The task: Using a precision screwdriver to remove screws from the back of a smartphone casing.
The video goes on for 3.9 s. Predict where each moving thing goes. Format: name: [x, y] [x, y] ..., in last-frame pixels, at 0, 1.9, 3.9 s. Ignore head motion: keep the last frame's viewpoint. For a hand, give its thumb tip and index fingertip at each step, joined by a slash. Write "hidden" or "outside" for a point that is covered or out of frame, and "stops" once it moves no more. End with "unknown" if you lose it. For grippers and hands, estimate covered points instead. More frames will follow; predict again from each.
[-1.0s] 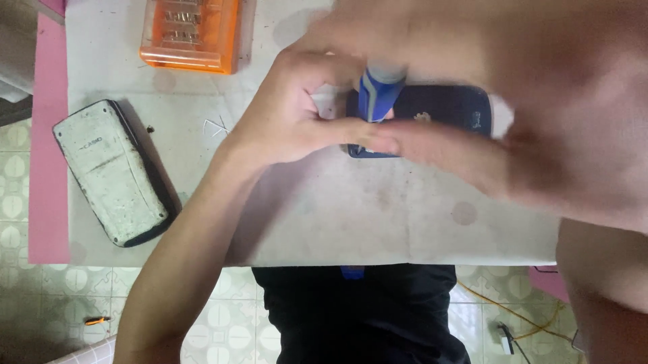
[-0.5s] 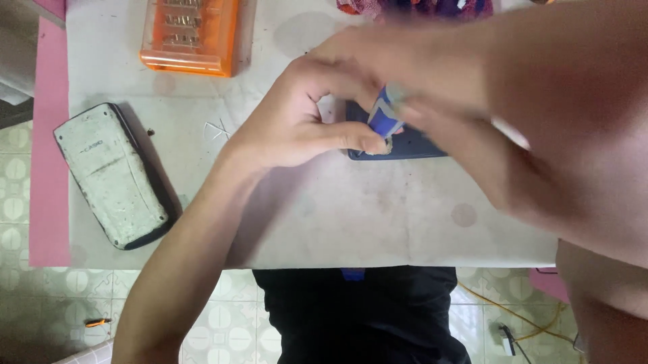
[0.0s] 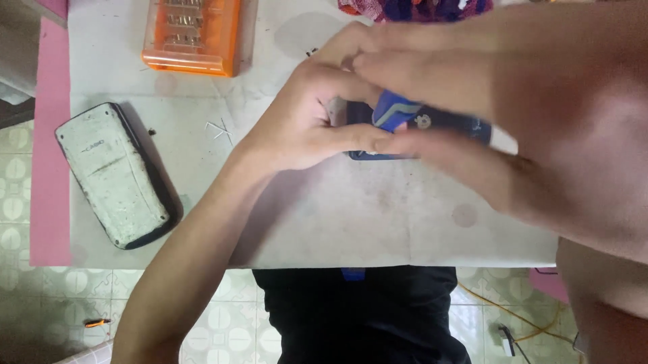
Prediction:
left hand: [397, 142]/[399, 120] [401, 157]/[403, 124] [402, 165]/[387, 133]

